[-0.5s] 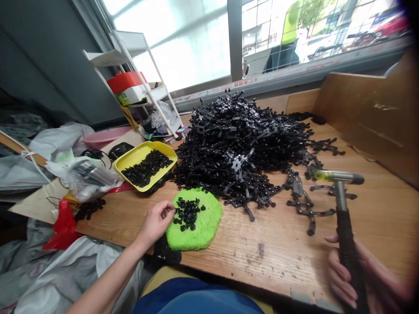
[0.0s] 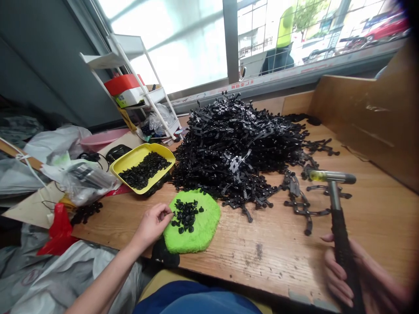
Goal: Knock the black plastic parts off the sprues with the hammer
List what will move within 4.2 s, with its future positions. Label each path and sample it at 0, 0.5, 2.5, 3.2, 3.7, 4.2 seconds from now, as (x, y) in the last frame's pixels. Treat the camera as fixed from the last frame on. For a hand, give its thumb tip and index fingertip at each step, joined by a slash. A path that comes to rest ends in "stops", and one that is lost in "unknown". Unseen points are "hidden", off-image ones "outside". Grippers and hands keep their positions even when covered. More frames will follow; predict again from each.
hammer with yellow tip and black handle: (339, 227) (339, 226) (372, 232) (374, 242) (369, 238) (376, 246)
left hand: (174, 213)/(172, 217) (174, 204)/(172, 210) (171, 224)/(172, 221) (175, 226)/(180, 223) (169, 239)/(173, 237) (206, 226)/(211, 219)
right hand: (339, 244)/(325, 239) (339, 242)/(325, 238) (372, 261)/(348, 246) (368, 263)/(351, 251) (367, 262)/(348, 249) (378, 258)/(359, 245)

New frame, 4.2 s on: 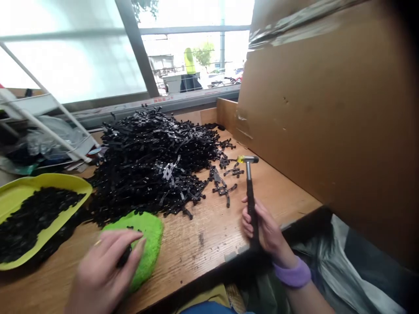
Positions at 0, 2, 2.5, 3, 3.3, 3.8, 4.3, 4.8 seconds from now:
hammer with yellow tip and black handle: (251, 197) hidden (171, 249) (144, 248) (126, 253) (117, 251) (113, 258) (129, 236)
black plastic branched sprue: hidden outside (50, 291) (68, 280) (67, 281) (65, 279) (65, 284) (62, 265)
left hand: (138, 251)/(142, 239) outside (55, 291)/(50, 286) (69, 279)/(67, 273) (67, 280)/(64, 274) (69, 278)/(63, 277) (72, 275)/(64, 275) (67, 267)/(59, 266)

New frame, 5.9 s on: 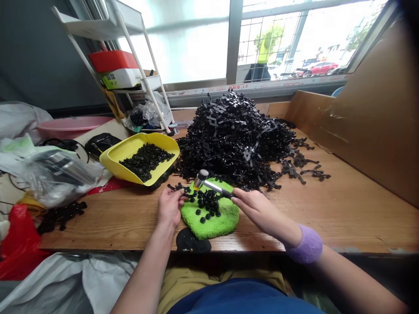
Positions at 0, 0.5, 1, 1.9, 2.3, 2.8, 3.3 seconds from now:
hammer with yellow tip and black handle: (226, 193) (216, 197) (216, 194) (243, 209) (233, 201) (226, 209) (256, 206)
black plastic branched sprue: (180, 191) (178, 188) (180, 187) (190, 217) (190, 217) (189, 217) (193, 224)
left hand: (186, 189)/(177, 190) (185, 189)/(174, 189) (186, 189)/(174, 188) (196, 209)/(192, 210) (197, 209)/(193, 210) (197, 209)/(192, 211) (194, 220)/(195, 218)
right hand: (232, 197)/(238, 206) (222, 199)/(229, 205) (224, 199)/(231, 204) (255, 213)/(248, 220) (242, 207)/(244, 216) (236, 212)/(242, 217) (268, 214)/(254, 211)

